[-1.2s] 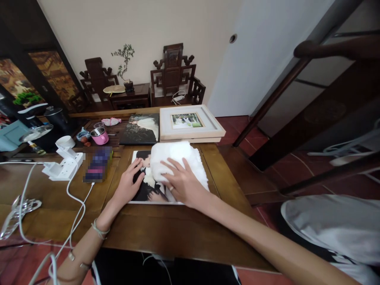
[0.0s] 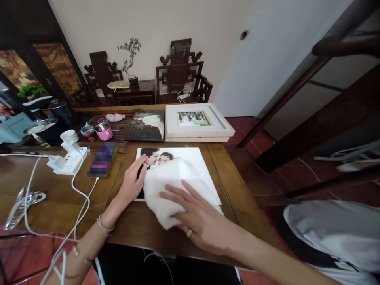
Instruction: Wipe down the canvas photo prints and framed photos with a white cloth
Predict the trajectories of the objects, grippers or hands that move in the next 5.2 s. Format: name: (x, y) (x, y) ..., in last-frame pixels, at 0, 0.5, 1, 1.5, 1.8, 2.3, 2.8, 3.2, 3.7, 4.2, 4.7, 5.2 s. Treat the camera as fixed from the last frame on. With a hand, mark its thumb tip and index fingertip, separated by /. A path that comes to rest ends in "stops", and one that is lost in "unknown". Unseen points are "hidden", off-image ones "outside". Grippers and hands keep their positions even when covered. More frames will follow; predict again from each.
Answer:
white cloth: (178, 191) (167, 154) (193, 153) (196, 199) (198, 155) (210, 204) (193, 153) (202, 193) (188, 157) (190, 194) (176, 159) (182, 189)
left hand: (145, 166)/(149, 157) (150, 172)/(153, 162) stops
right hand: (179, 221)/(170, 221) (156, 163)/(152, 160) (183, 158)/(177, 156) (189, 225)/(179, 225) (188, 164)/(183, 162) (206, 232)/(200, 237) (185, 163)/(180, 161) (197, 219)/(186, 220) (178, 167)/(170, 166) (182, 222)/(174, 224) (163, 173)/(157, 170) (177, 215)/(167, 215)

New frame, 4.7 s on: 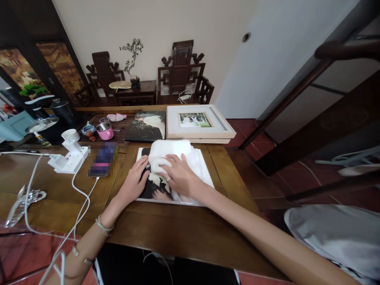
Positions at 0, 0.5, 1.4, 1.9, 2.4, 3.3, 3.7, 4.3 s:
white cloth: (177, 160) (182, 190) (169, 194) (185, 164) (165, 151) (193, 177) (188, 161) (200, 164)
left hand: (149, 171)/(152, 159) (148, 171)/(152, 159) (136, 163)/(145, 156) (149, 171)/(152, 162) stops
right hand: (164, 174)/(157, 170) (178, 216)/(167, 215) (168, 228)/(160, 227) (176, 177)/(170, 176) (157, 155)/(153, 157) (189, 197)/(177, 196) (178, 178)/(170, 175) (192, 177)/(186, 176)

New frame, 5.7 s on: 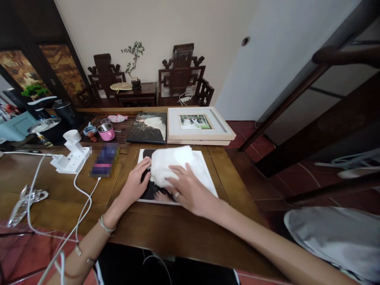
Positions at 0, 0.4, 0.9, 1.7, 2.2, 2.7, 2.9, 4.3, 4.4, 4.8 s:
white cloth: (177, 168) (190, 189) (168, 169) (189, 158) (192, 195) (200, 166) (181, 192) (222, 173) (217, 176) (203, 186)
white canvas print of wedding couple: (176, 176) (176, 176) (176, 176) (176, 176) (176, 176) (176, 176) (176, 176) (132, 155) (128, 153) (139, 113)
left hand: (150, 172)/(154, 163) (151, 172)/(154, 163) (140, 165)/(144, 154) (150, 172)/(154, 165) (149, 171)/(152, 160) unknown
right hand: (172, 187)/(163, 185) (188, 214)/(177, 214) (157, 191)/(151, 188) (176, 168)/(171, 165) (187, 221)/(177, 220) (185, 178)/(179, 175) (172, 220)/(163, 217) (225, 193)/(220, 200) (217, 197)/(215, 205) (199, 208)/(190, 206)

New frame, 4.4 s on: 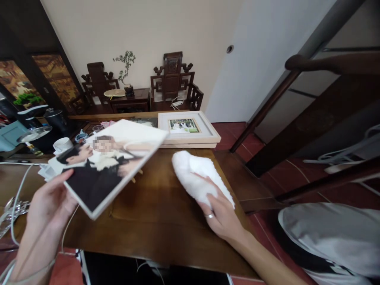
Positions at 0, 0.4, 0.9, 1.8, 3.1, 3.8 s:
white cloth: (201, 179) (189, 190) stops
white canvas print of wedding couple: (112, 161) (126, 121) (137, 126) (141, 129) (141, 129) (144, 127)
left hand: (76, 173)/(76, 160) (116, 132)/(117, 125) (129, 135)/(129, 131) (135, 137)/(135, 133) (136, 135)/(135, 137) (153, 133)/(152, 138)
right hand: (201, 200)/(199, 208) (185, 212)/(177, 211) stops

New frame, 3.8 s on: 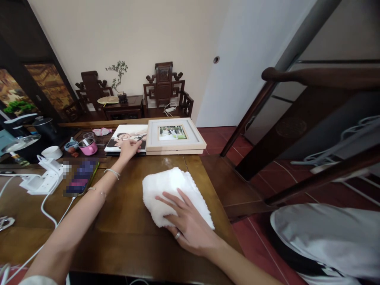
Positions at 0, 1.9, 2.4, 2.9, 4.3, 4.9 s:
white cloth: (175, 198) (170, 200) (189, 192) (213, 182) (195, 191) (195, 195)
framed green garden wedding photo: (173, 132) hidden (153, 163) (158, 194) (154, 187) (153, 188)

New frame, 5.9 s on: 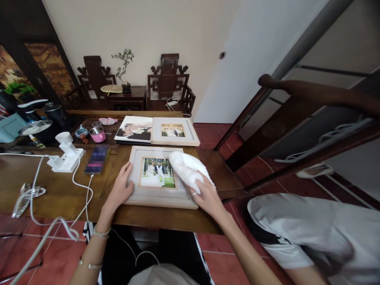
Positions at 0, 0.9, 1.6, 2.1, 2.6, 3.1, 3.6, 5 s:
white cloth: (191, 172) (186, 172) (190, 194) (180, 158) (182, 184) (181, 166) (182, 175) (173, 167)
right hand: (193, 188)/(188, 189) (191, 192)/(175, 182) (189, 216)/(170, 205) (175, 172)/(165, 164) (177, 204)/(163, 194) (176, 180)/(165, 173) (178, 192)/(166, 184) (168, 181)/(156, 174)

